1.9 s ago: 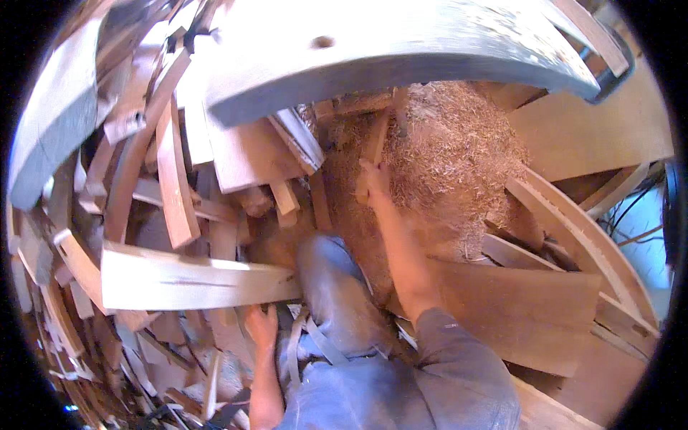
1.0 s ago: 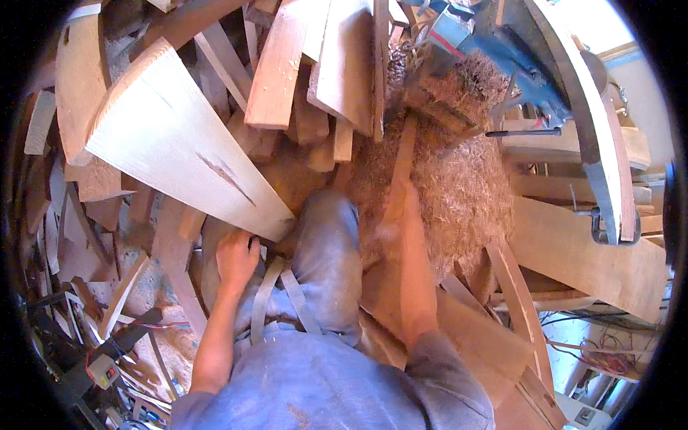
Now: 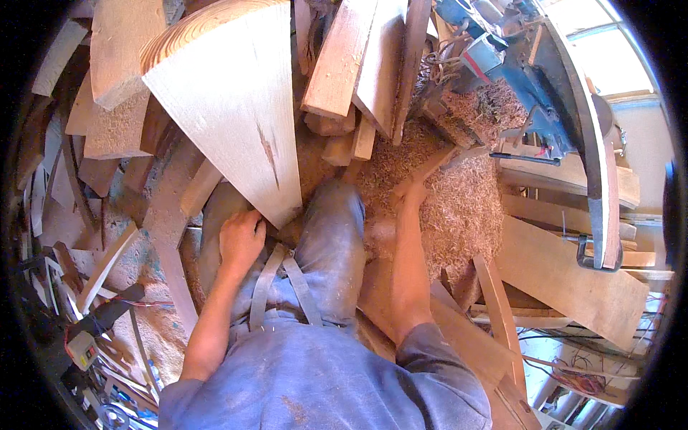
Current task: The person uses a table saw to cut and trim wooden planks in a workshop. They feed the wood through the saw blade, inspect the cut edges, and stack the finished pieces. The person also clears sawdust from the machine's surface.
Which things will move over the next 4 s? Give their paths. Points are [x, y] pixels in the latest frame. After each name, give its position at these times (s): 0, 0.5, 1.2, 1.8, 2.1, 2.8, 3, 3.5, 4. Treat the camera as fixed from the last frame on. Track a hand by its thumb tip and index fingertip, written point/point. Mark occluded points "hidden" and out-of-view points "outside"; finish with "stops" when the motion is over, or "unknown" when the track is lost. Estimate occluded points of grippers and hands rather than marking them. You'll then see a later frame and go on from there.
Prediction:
narrow wooden stick: [426, 170] [433, 164] [424, 200] [502, 199] [507, 175] [517, 176] [504, 149] [496, 148] [506, 156]
right hand: [414, 170]/[409, 173] [430, 167]/[427, 170] [400, 259]/[414, 246] [510, 249]/[513, 219] [507, 224]/[524, 205] [546, 229]/[554, 222] [522, 174]/[526, 176] [505, 177]/[517, 182] [521, 180]/[523, 180]

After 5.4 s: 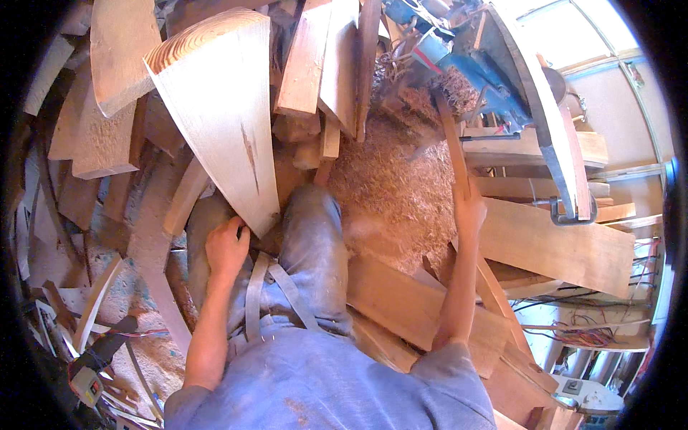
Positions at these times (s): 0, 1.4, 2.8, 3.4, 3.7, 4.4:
narrow wooden stick: [455, 150] [464, 151] [377, 191] [386, 158] stops
right hand: [457, 185]/[467, 177] [475, 175]/[479, 171] [360, 237]/[353, 234] [386, 171]/[376, 174] [382, 168]/[374, 169] [386, 160]/[377, 164]

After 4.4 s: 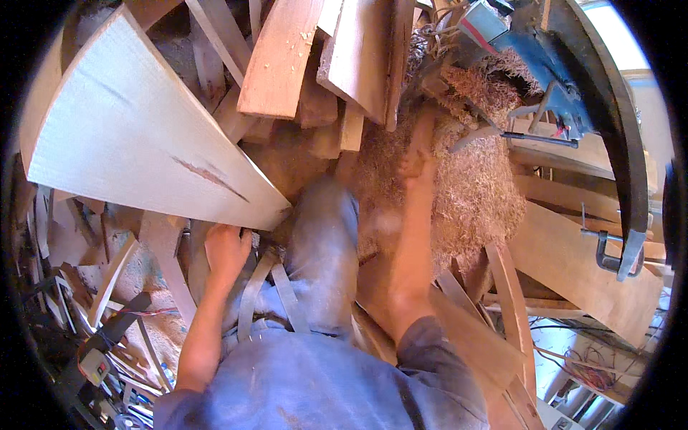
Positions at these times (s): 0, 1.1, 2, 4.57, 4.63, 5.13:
narrow wooden stick: [421, 140] [423, 161] [414, 161] [436, 152] [429, 147] [438, 146]
right hand: [422, 148]/[412, 151] [402, 189]/[399, 190] [406, 175]/[400, 179] [425, 153]/[424, 155] [422, 152]/[421, 154] [435, 141]/[434, 147]

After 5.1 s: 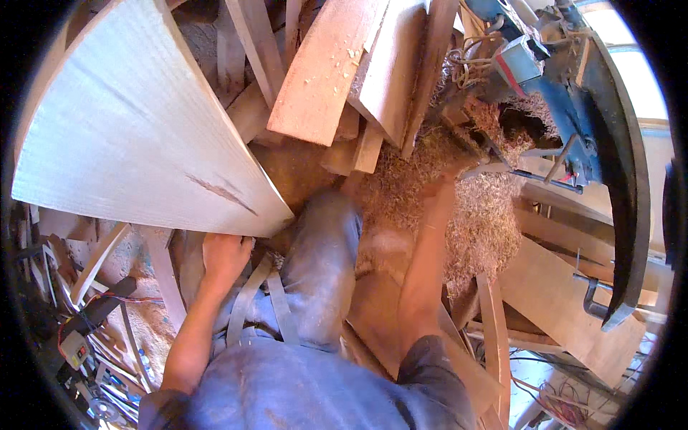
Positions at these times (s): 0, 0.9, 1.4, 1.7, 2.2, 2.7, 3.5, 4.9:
narrow wooden stick: [448, 175] [460, 174] [446, 189] [445, 204] [434, 234] [530, 172] [526, 178] [519, 186]
right hand: [446, 169]/[444, 176] [453, 160]/[449, 163] [441, 213]/[442, 213] [432, 244]/[431, 241] [398, 300]/[409, 290] [499, 192]/[503, 197] [503, 196]/[502, 200] [516, 208]/[515, 213]

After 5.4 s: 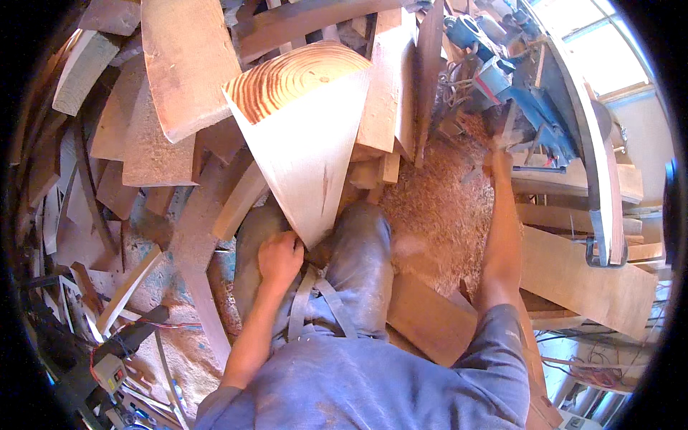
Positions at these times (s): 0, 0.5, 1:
narrow wooden stick: [503, 134] [518, 157] [521, 186]
right hand: [497, 144]/[496, 156] [511, 160]/[510, 170] [521, 195]/[516, 203]

